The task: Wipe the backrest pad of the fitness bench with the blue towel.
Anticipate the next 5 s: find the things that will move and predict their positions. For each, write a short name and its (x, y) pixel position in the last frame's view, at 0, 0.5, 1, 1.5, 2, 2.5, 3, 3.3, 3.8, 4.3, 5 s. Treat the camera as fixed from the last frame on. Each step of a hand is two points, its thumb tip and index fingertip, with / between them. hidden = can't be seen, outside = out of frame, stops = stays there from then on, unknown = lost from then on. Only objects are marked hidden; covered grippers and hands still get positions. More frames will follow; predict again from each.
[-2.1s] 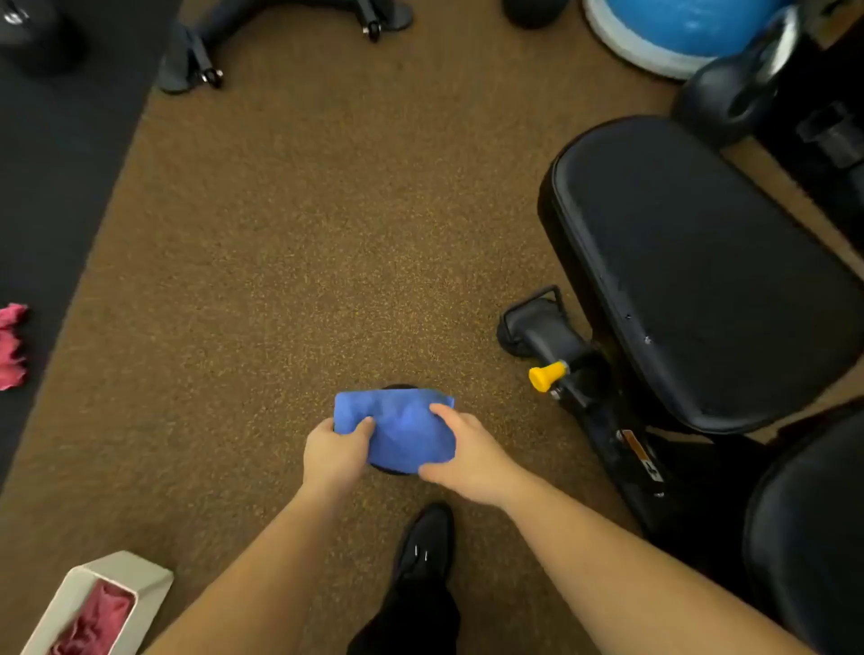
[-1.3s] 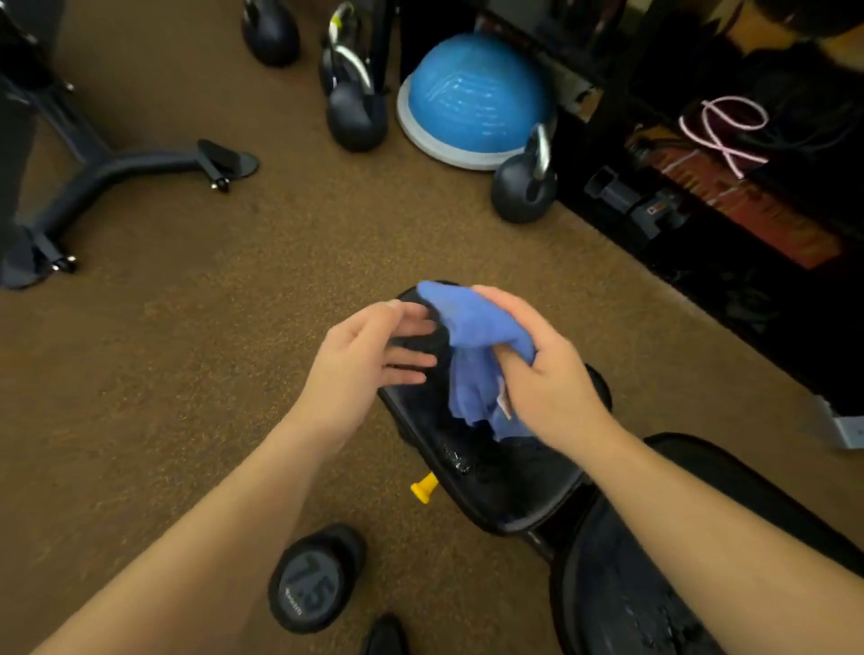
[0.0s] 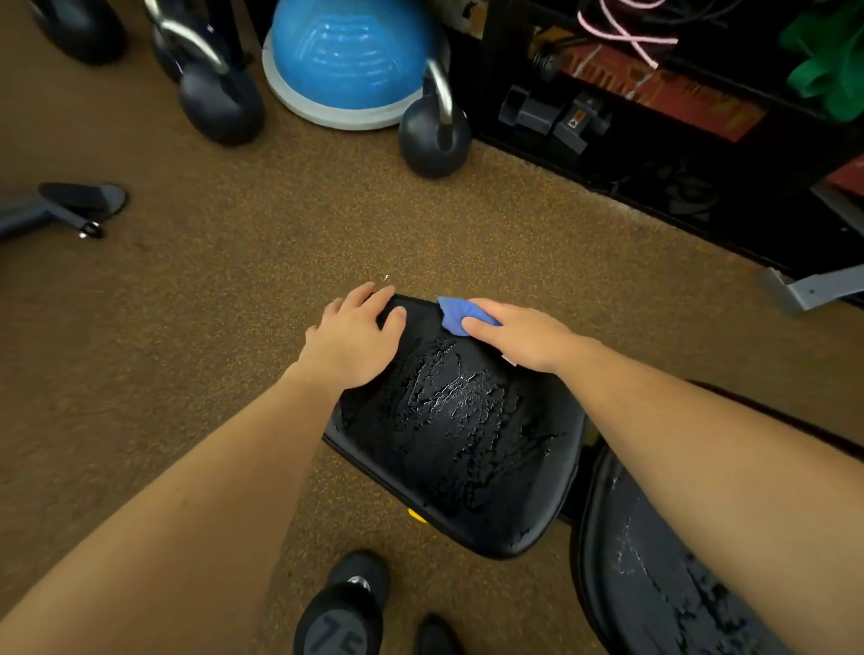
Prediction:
blue towel: (464, 316) (559, 347) (485, 327) (410, 299) (394, 304) (425, 301) (385, 288) (330, 315) (338, 332) (379, 293) (314, 331)
left hand: (402, 304)/(394, 284) (381, 303)/(382, 284) (308, 320)/(332, 313) (298, 322)/(330, 314) (341, 284)/(355, 270) (415, 276)/(411, 259) (364, 290)/(373, 297) (317, 334)/(331, 314) (317, 368)/(325, 325) (355, 307)/(372, 284) (308, 365)/(310, 329)
right hand: (464, 320)/(462, 303) (556, 349)/(545, 333) (485, 329)/(482, 302) (411, 297)/(407, 293) (386, 296)/(382, 276) (445, 305)/(422, 284) (456, 308)/(450, 334) (456, 304)/(447, 305) (457, 302)/(446, 306) stops

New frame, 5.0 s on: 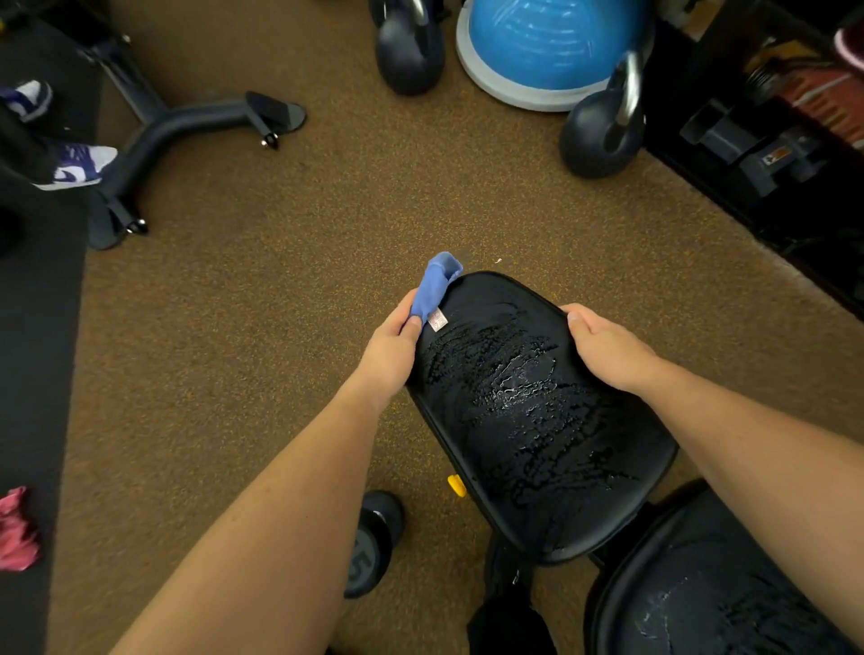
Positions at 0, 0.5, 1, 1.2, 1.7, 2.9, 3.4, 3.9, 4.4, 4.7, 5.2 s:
blue towel: (432, 288) (404, 395) (410, 357) (416, 389) (455, 458) (579, 554) (601, 527) (659, 464) (659, 429) (676, 419) (646, 385)
left hand: (417, 316)/(429, 285) (414, 413)/(417, 380) (416, 356)/(390, 323) (427, 388)/(387, 362) (475, 460)/(420, 430) (521, 514)/(543, 592) (423, 404)/(412, 344) (422, 392)/(411, 317) (421, 391)/(419, 308) (421, 394)/(421, 306) (472, 307)/(454, 273)
right hand: (574, 309)/(554, 313) (576, 312)/(560, 311) (579, 337)/(580, 315) (581, 340)/(579, 315) (592, 352)/(585, 318) (539, 547)/(572, 554) (597, 518)/(642, 516) (625, 472)/(671, 455) (677, 397)/(671, 392) (686, 406)/(687, 397) (645, 380)/(636, 355)

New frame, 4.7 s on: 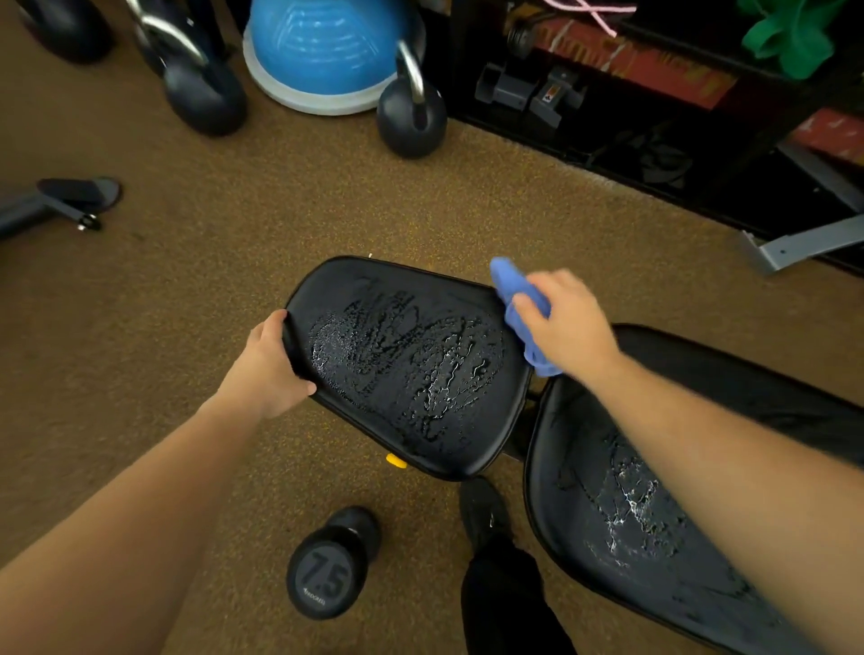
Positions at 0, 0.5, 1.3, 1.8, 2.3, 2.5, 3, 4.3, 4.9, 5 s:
blue towel: (521, 313) (499, 300) (469, 273) (419, 283) (417, 250) (387, 272) (339, 254) (356, 259) (330, 278) (326, 279)
left hand: (313, 387)/(281, 311) (327, 293)/(303, 271) (301, 289)/(307, 273) (298, 294)/(299, 276) (281, 290)/(295, 281) (280, 288)/(297, 280) (289, 294)/(302, 279) (324, 251)/(330, 229) (328, 303)/(316, 269) (330, 309)/(316, 275)
right hand: (520, 299)/(524, 294) (495, 296)/(484, 280) (465, 273)/(457, 271) (417, 294)/(402, 259) (418, 259)/(406, 243) (389, 279)/(372, 248) (331, 259)/(320, 254) (373, 263)/(352, 234) (368, 264)/(365, 249) (377, 270)/(386, 275)

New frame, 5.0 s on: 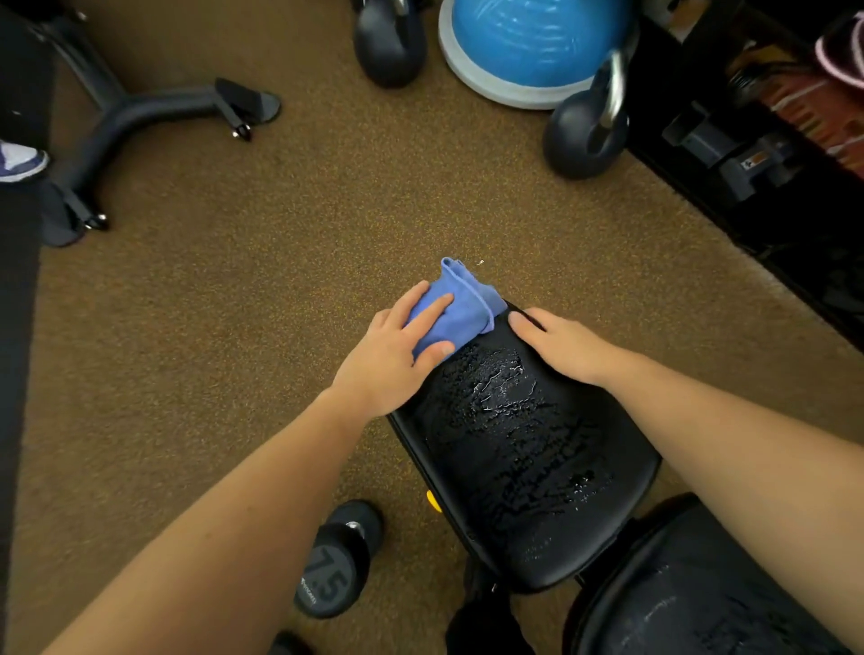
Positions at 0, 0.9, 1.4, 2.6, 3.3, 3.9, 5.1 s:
blue towel: (455, 308) (401, 367) (384, 360) (422, 474) (454, 533) (619, 531) (555, 527)
left hand: (447, 344)/(445, 298) (426, 399)/(374, 366) (382, 365)/(376, 363) (402, 456)/(401, 459) (402, 439)/(381, 384) (429, 433)/(386, 373) (439, 460)/(397, 352)
right hand: (508, 317)/(510, 318) (566, 346)/(568, 357) (582, 371)/(584, 351) (434, 552)/(442, 475) (487, 572)/(480, 515) (696, 547)/(667, 491) (542, 545)/(549, 495)

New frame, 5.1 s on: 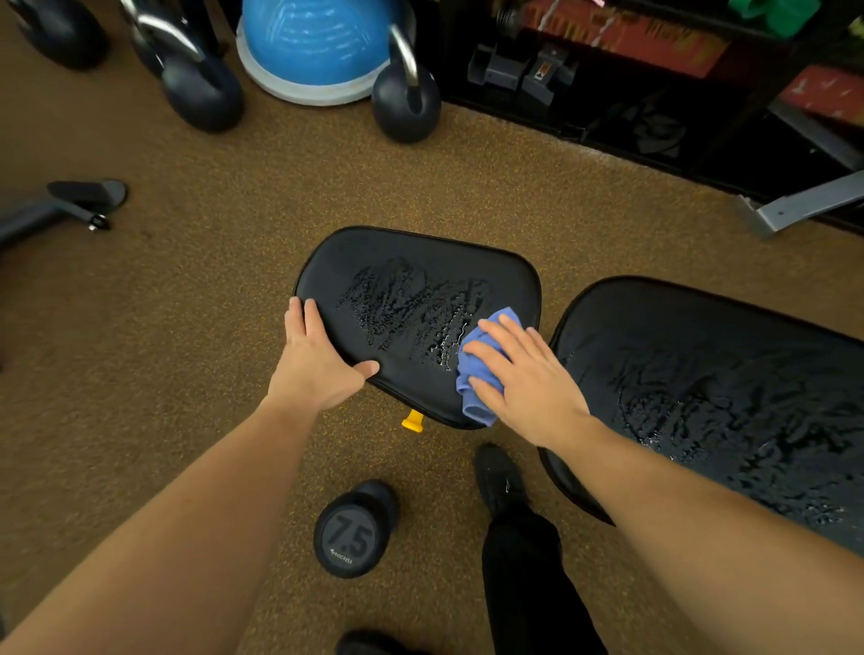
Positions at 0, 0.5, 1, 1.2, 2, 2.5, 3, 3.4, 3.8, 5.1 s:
blue towel: (485, 365) (517, 303) (483, 340) (499, 308) (488, 288) (473, 369) (477, 375) (413, 387) (356, 354) (439, 263)
left hand: (378, 364)/(305, 299) (375, 362)/(325, 263) (378, 361)/(323, 267) (377, 363)/(322, 267) (376, 361)/(322, 266) (361, 329)/(310, 268) (309, 312)/(295, 288) (295, 342)/(296, 299) (277, 322)/(292, 306) (298, 302)/(295, 271)
right hand: (479, 379)/(472, 348) (513, 310)/(522, 267) (483, 357)/(476, 323) (494, 320)/(489, 295) (487, 299)/(466, 270) (473, 395)/(455, 353) (480, 399)/(466, 356) (410, 424)/(391, 376) (353, 385)/(340, 337) (442, 274)/(420, 256)

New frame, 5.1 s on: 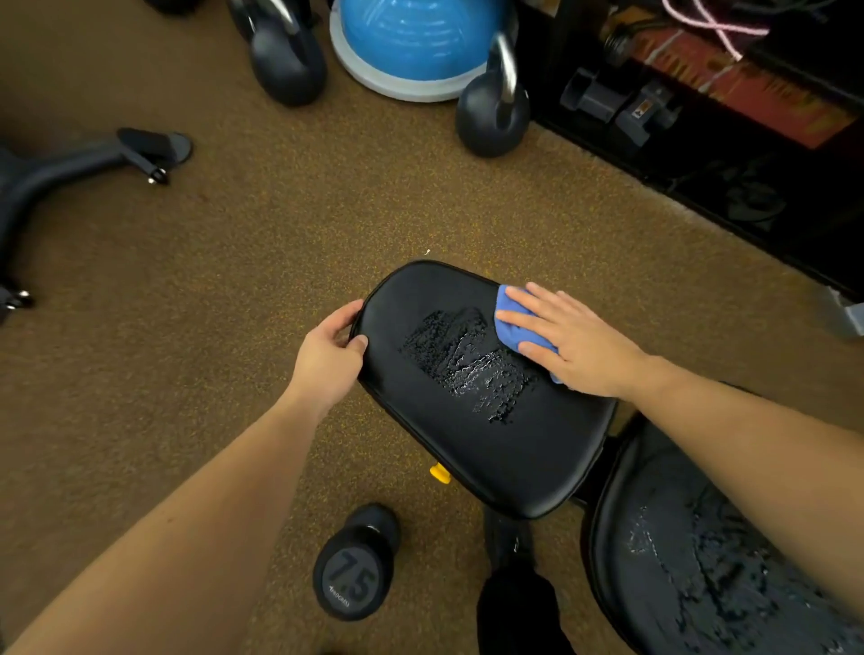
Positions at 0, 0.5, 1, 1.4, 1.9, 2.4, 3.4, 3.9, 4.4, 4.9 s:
blue towel: (521, 327) (429, 279) (450, 260) (451, 286) (452, 282) (394, 322) (459, 280) (442, 286) (539, 319) (568, 381)
left hand: (359, 335)/(362, 299) (359, 339)/(360, 304) (360, 325)/(359, 289) (426, 257)/(437, 226) (451, 287)/(451, 257) (400, 339)/(381, 306) (444, 266)/(434, 221) (389, 344)/(382, 298) (423, 365)/(386, 295) (437, 416)/(398, 311)
right hand: (523, 342)/(499, 312) (440, 296)/(409, 278) (443, 258)/(449, 247) (460, 306)/(451, 264) (528, 313)/(526, 293) (527, 313)/(526, 293) (492, 270)/(472, 254) (445, 305)/(431, 267) (538, 333)/(536, 295) (541, 400)/(541, 353)

